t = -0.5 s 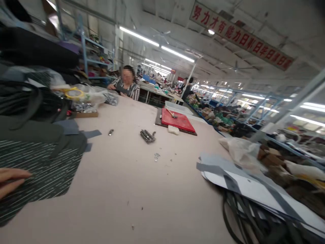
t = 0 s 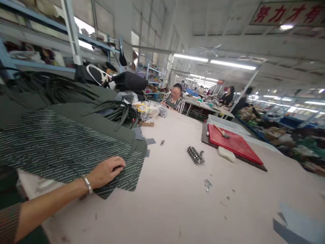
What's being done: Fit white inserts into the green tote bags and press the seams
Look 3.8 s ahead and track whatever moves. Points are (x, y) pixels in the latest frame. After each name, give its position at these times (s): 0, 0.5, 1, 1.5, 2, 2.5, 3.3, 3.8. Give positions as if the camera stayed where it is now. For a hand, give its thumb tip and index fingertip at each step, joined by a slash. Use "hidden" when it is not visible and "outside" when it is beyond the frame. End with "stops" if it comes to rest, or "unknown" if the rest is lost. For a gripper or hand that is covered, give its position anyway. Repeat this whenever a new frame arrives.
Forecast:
green tote panel with white backing: (86, 142) (86, 142) (86, 142) (86, 142) (86, 142) (86, 142) (86, 142) (92, 152)
small stack of metal snaps: (162, 142) (162, 142) (162, 142) (126, 164) (110, 186) (100, 188) (89, 180) (55, 166)
left hand: (123, 167)/(125, 168) (134, 165)/(139, 167) (131, 162)/(135, 165) (126, 166)/(134, 160) (106, 188)/(115, 183) (93, 188)/(101, 188) (86, 173)/(96, 169) (67, 162)/(67, 165)

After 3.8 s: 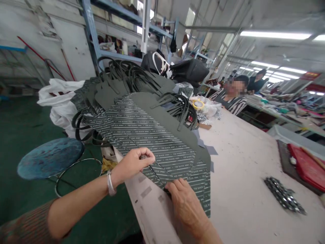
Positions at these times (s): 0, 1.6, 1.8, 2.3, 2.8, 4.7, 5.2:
green tote panel with white backing: (160, 146) (190, 223) (183, 223) (185, 227) (200, 232) hidden (212, 227)
small stack of metal snaps: (144, 157) (176, 184) (189, 170) hidden hidden hidden hidden
left hand: (155, 158)/(152, 160) (189, 200)/(185, 204) (193, 177)/(194, 171) (194, 182)/(194, 174) (201, 191)/(202, 191) unknown
right hand: (173, 191)/(166, 191) outside outside/(241, 241) (211, 223)/(206, 220) (198, 228)/(196, 226) outside outside

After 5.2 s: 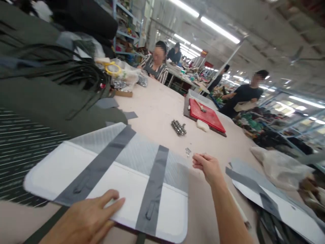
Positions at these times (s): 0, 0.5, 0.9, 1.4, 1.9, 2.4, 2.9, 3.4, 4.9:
green tote panel with white backing: (122, 180) (127, 182) stops
small metal washer: (193, 158) (147, 173) (138, 174) stops
left hand: (104, 217)/(122, 206) (111, 223)/(116, 213) (109, 220)/(111, 217) (109, 220)/(112, 218) (109, 219)/(111, 217) (109, 219)/(111, 217) (109, 221)/(110, 219) (109, 220)/(110, 219) (109, 218)/(110, 218)
right hand: (192, 153)/(192, 158) (137, 173)/(138, 176) (127, 177)/(128, 178) (130, 174)/(133, 181) (129, 175)/(134, 181) (128, 174)/(132, 180) (128, 174)/(132, 179) (126, 175)/(131, 179) (124, 175)/(131, 175)

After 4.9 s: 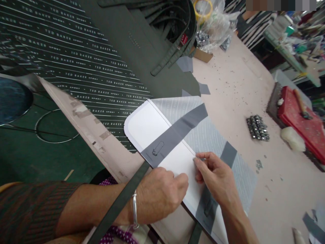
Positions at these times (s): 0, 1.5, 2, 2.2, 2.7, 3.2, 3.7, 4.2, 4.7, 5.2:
green tote panel with white backing: (190, 161) (190, 163) (203, 187) (203, 187) (199, 185) (198, 176) (198, 174) (198, 171) stops
white-handled pressing tool: (298, 237) (298, 237) (298, 239) (298, 239) (299, 240) (241, 203) (235, 196) (235, 195) (248, 202) (240, 193)
small metal washer: (194, 158) (201, 176) stops
left hand: (179, 191)/(179, 191) (179, 194)/(181, 194) outside (113, 216)/(98, 219) (195, 186)/(203, 184) (193, 180)/(203, 181) (193, 179)/(198, 179) (193, 178)/(195, 179) (191, 178)/(194, 180) (193, 179)/(189, 178)
right hand: (195, 158)/(196, 159) (225, 169)/(223, 166) unknown

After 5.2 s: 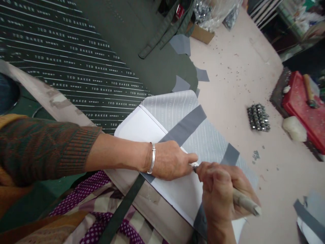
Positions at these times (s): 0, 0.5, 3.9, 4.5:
white-handled pressing tool: (229, 190) (190, 159) hidden hidden
green tote panel with white backing: (91, 47) (91, 47) (91, 47) (116, 63)
left hand: (185, 171)/(181, 170) (178, 170)/(172, 173) unknown
right hand: (217, 168)/(211, 185) (190, 138)/(190, 154) unknown

